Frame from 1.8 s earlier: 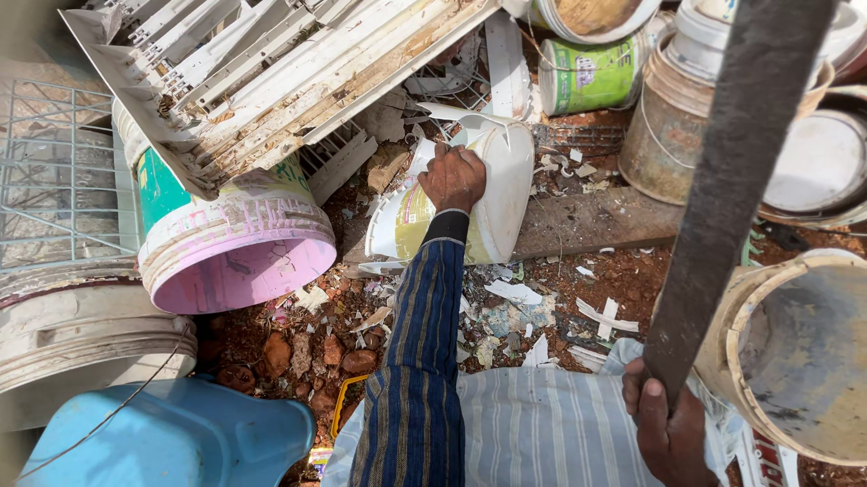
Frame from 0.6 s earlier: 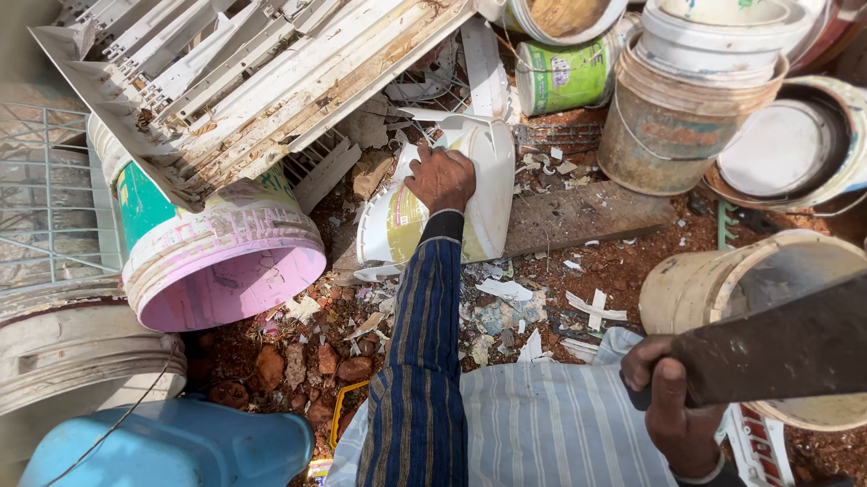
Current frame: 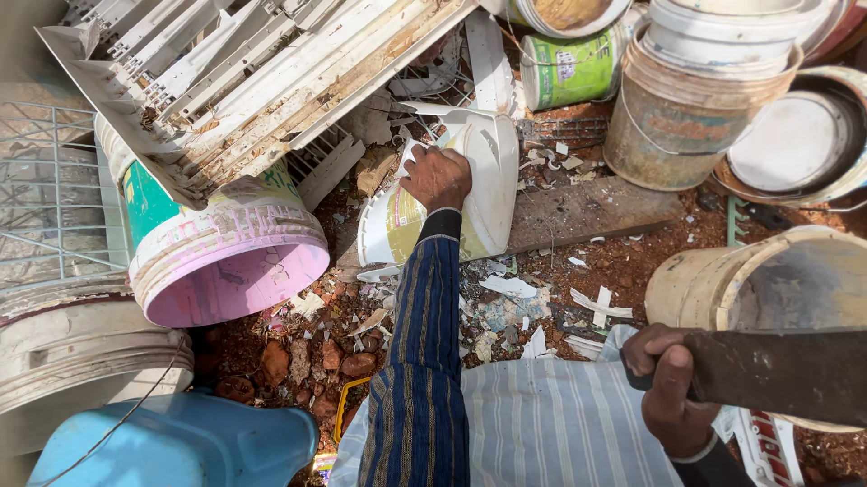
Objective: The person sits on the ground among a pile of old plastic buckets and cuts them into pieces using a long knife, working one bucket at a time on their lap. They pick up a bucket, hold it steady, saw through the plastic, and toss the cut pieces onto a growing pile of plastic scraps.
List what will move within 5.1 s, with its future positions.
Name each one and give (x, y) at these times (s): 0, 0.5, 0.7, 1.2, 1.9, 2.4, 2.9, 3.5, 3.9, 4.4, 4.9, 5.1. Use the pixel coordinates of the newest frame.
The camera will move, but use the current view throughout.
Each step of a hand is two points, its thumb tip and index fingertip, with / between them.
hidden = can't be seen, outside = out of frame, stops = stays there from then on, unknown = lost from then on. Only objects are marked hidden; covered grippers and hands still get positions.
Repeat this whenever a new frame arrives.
long knife: (759, 371) (785, 380) (550, 299) (565, 272) (547, 341) (548, 313) (559, 312) (559, 331) (560, 339) (622, 349) (623, 332) (623, 321)
white paint bucket with olive label: (461, 189) (454, 195) (455, 196) (449, 193) (450, 191) (450, 187) (454, 183) (444, 168) (464, 160) (448, 206) (497, 167) (481, 168)
left hand: (447, 153)/(439, 159) (439, 156)/(429, 163) (431, 158)/(421, 164) (424, 163)/(415, 169) (469, 183)/(438, 162) (445, 175)/(410, 162) (442, 173)/(411, 161) (399, 196)/(347, 182) (402, 195)/(384, 185) (466, 161)/(429, 172) (481, 236)/(472, 220) (486, 228)/(471, 218)
right hand: (644, 362)/(630, 368) (689, 383)/(668, 382) (585, 386)/(595, 398) (614, 393)/(622, 413) (555, 421)/(568, 441) (566, 403)/(580, 428) (597, 396)/(606, 415) (576, 421)/(587, 441) (575, 423)/(584, 446) (615, 460)/(611, 474) (619, 454)/(611, 473) (615, 450)/(607, 469)

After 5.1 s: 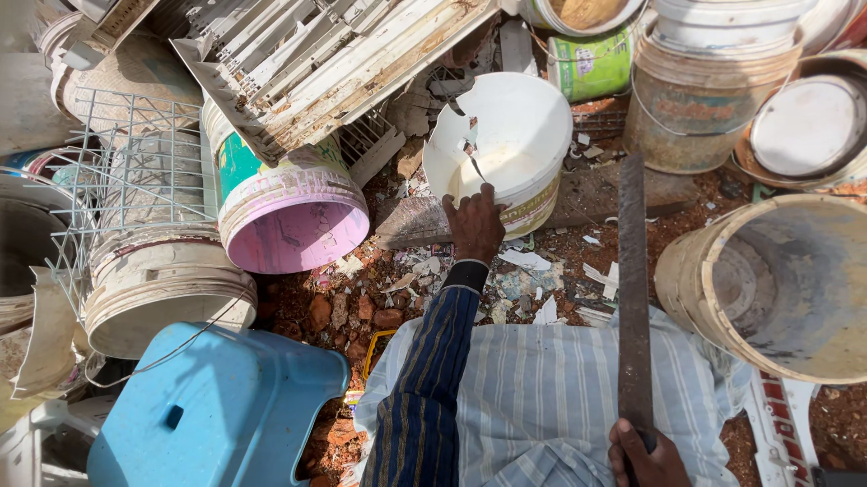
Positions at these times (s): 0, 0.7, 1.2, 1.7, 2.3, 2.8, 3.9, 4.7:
long knife: (634, 298) (599, 214) (586, 296) (567, 295) (567, 284) (590, 170) (541, 272) (524, 284)
white paint bucket with olive label: (499, 152) (489, 149) (492, 153) (478, 148) (462, 148) (461, 150) (484, 241) (495, 267)
left hand: (502, 205)/(489, 195) (480, 210)/(470, 205) (480, 216)/(475, 213) (480, 191)/(468, 198) (507, 185)/(494, 198) (482, 174)/(476, 195) (507, 289)/(515, 259) (431, 275)/(425, 274)
right hand: (620, 417)/(613, 438) (620, 341)/(620, 353) (596, 335)/(610, 350) (568, 325)/(582, 346) (574, 321)/(585, 326) (582, 309)/(585, 309) (566, 391)/(573, 410) (548, 365)/(562, 385)

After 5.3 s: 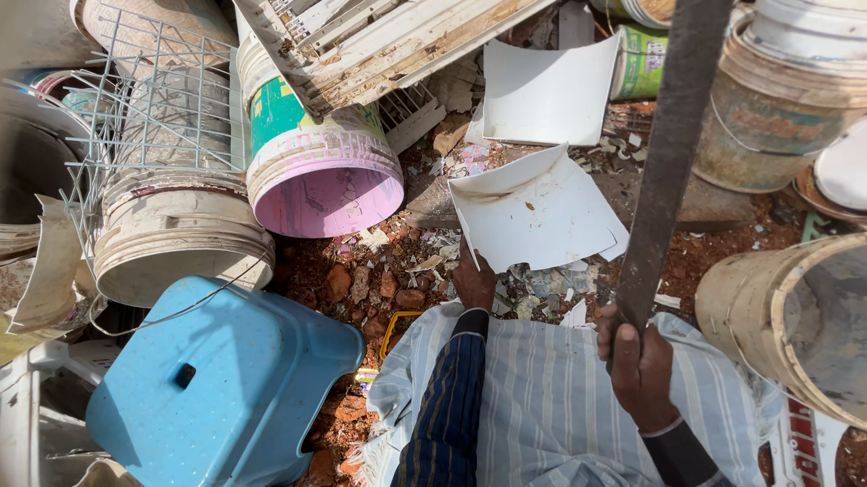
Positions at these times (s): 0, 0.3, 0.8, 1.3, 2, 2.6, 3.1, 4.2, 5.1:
long knife: (669, 156) (532, 210) (547, 181) (531, 245) (543, 232) (546, 220) (637, 271) (535, 265) (632, 296)
white paint bucket with olive label: (535, 210) (536, 211) (575, 141) (526, 202) (535, 198) (493, 189) (484, 178) (475, 172) (533, 238)
left hand: (476, 248)/(465, 231) (483, 247)/(474, 234) (497, 236)/(498, 239) (479, 284)/(425, 278) (461, 241)/(457, 244) (437, 240)/(433, 238) (435, 228)/(429, 226) (446, 234)/(438, 229) (427, 266)/(423, 281)
right hand: (625, 328)/(607, 319) (570, 302)/(575, 320) (577, 294)/(589, 310) (562, 300)/(575, 322) (568, 320)/(581, 343) (587, 351)/(590, 352) (601, 293)/(591, 284) (584, 362)/(588, 388) (672, 233)/(668, 229)

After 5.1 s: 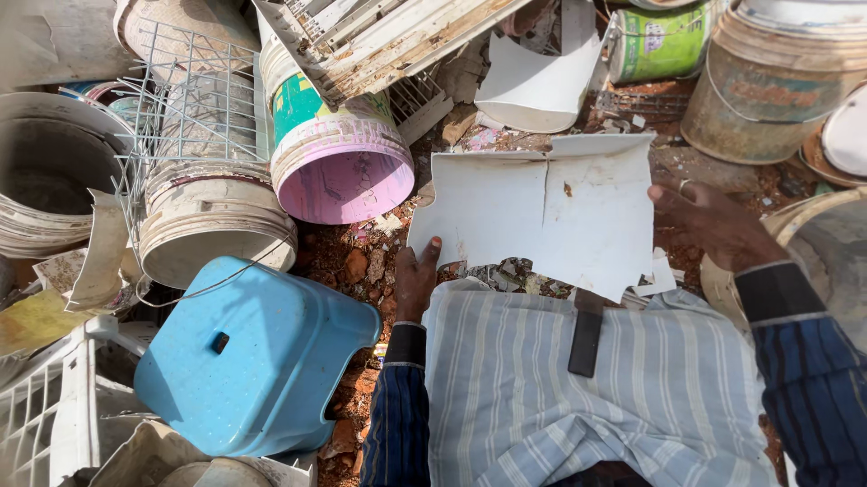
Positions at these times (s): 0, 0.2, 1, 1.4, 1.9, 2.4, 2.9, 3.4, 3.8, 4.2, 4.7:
long knife: (588, 325) (588, 325) (588, 325) (588, 325) (588, 325) (588, 325) (588, 325) (588, 325) (588, 325) (588, 325) (570, 286)
white paint bucket with olive label: (535, 214) (551, 234) (493, 249) (528, 257) (548, 208) (522, 229) (636, 305) (581, 343) (550, 299) (381, 215) hidden
white bucket piece with olive lettering: hidden hidden (642, 289) (639, 348) (729, 295) (652, 301) (562, 366) (549, 376) hidden hidden hidden
left hand: (435, 244)/(432, 260) (438, 247)/(427, 266) (430, 261)/(412, 285) (467, 272)/(463, 274) (477, 223)/(471, 199) (478, 265)/(474, 253) (546, 274)/(556, 258) (532, 313)/(538, 297) (507, 289)/(492, 285) (342, 274)/(337, 284) (318, 260)/(316, 249)
right hand: (665, 198)/(665, 197) (658, 235)/(659, 225) (688, 276)/(696, 264) (686, 359)/(689, 343) (786, 315)/(780, 284) (673, 328)/(681, 314) (547, 316)/(538, 303) (555, 323)/(567, 284) (582, 280)/(597, 253) (573, 277)/(575, 269) (569, 299)/(600, 302)

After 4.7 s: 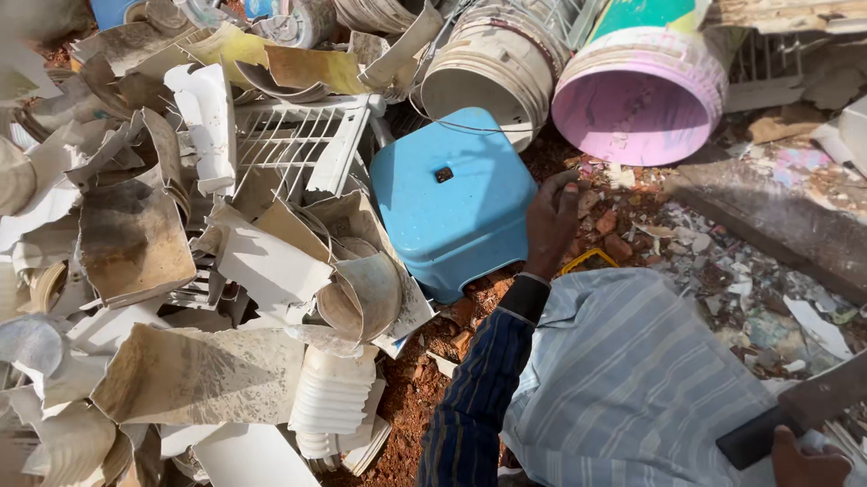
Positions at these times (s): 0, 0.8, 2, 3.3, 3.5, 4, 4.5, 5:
long knife: (806, 403) outside outside outside outside outside outside outside
curved white bucket half: (851, 135) (851, 135) (813, 166) (815, 198) (809, 202) (796, 202) (804, 206) (790, 199)
left hand: (574, 185)/(576, 174) (855, 206)/outside (853, 238)/(851, 238) (815, 279)/(816, 258) (828, 283)/(798, 280) (815, 247)/(787, 256) (814, 245)/(787, 257) (803, 297)/(784, 296)
right hand: (773, 409)/(810, 442) (723, 479)/(732, 476) (781, 484)/(787, 483) (773, 465)/outside (754, 458)/(747, 483) (766, 467)/outside (789, 472)/outside outside

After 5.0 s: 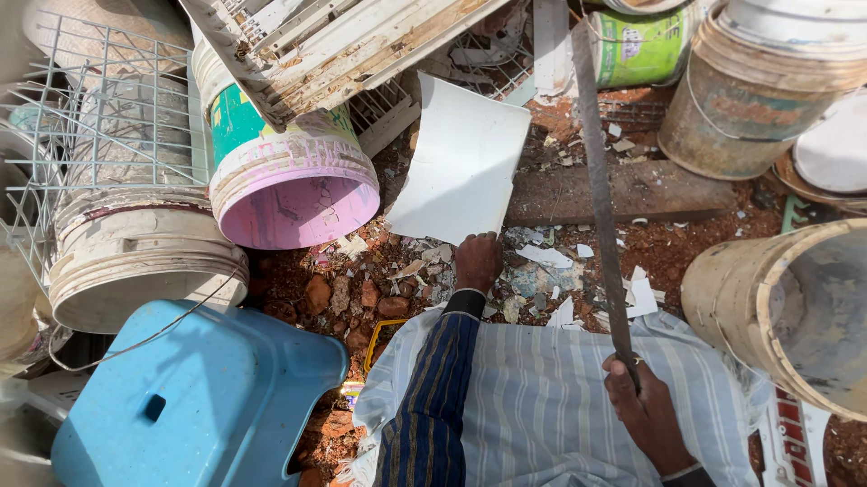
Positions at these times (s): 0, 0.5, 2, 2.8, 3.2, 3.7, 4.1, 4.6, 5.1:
long knife: (603, 210) (585, 268) (578, 221) (618, 327) (619, 328) (633, 294) (633, 307) (633, 328) (633, 305)
curved white bucket half: (461, 160) (531, 156) (444, 193) (510, 139) (533, 157) (550, 235) (97, 350) hidden hidden
stained beige bucket: (786, 311) (786, 311) (786, 311) (786, 311) (786, 311) (786, 311) (786, 311) (786, 311) (844, 320)
left hand: (500, 239)/(493, 245) (486, 251)/(482, 243) (466, 249)/(466, 243) (523, 182)/(520, 173) (558, 195)/(547, 183) (541, 249)/(536, 232) (95, 452)/(77, 411) (560, 309)/(561, 289) (746, 297)/(702, 255)
right hand: (616, 367)/(606, 376) (614, 395)/(607, 405) (608, 371)/(607, 371) (641, 445)/(628, 462) (634, 430)/(613, 452) (639, 370)/(619, 385) unknown

